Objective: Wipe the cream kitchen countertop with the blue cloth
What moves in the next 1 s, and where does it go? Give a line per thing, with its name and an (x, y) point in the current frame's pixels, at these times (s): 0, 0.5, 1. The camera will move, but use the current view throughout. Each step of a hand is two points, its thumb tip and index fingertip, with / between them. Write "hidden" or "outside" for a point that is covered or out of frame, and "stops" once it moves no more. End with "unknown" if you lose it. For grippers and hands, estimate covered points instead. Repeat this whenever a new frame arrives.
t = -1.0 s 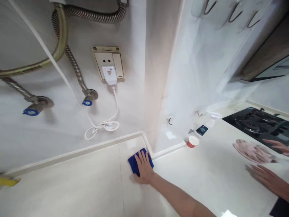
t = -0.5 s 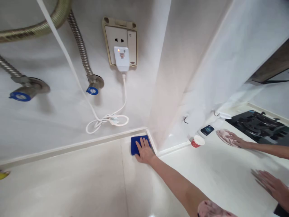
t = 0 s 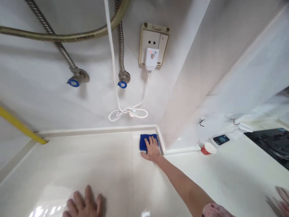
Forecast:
blue cloth: (148, 142) outside (172, 211)
right hand: (141, 153)/(145, 139) outside outside/(162, 208)

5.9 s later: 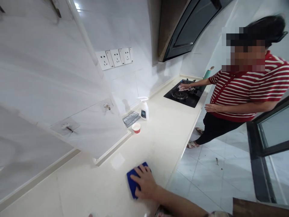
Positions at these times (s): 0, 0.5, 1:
blue cloth: (138, 179) (138, 182) (162, 168)
right hand: (135, 189)/(130, 175) (137, 194)/(132, 179) (164, 175)/(156, 165)

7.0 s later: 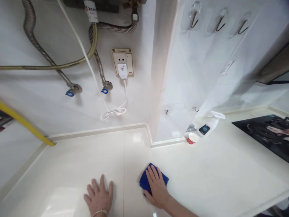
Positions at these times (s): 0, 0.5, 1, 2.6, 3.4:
blue cloth: (153, 179) (178, 211) (155, 182) (128, 180) (145, 194)
left hand: (108, 183)/(101, 178) (111, 197)/(105, 186) unknown
right hand: (144, 193)/(145, 172) outside/(171, 200) (150, 189)/(148, 173) (124, 196)/(121, 177) (180, 196)/(175, 190)

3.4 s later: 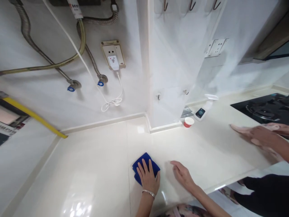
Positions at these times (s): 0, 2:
blue cloth: (145, 168) (141, 139)
left hand: (154, 171)/(149, 160) (146, 143)/(148, 136)
right hand: (175, 167)/(171, 164) (192, 174)/(188, 167)

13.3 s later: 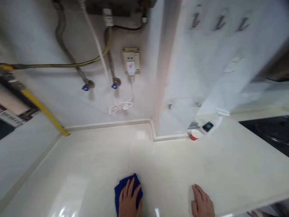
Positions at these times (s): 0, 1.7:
blue cloth: (128, 193) (265, 186)
left hand: (136, 198)/(140, 184) (144, 174)/(135, 165)
right hand: (194, 201)/(192, 185) (254, 179)/(254, 174)

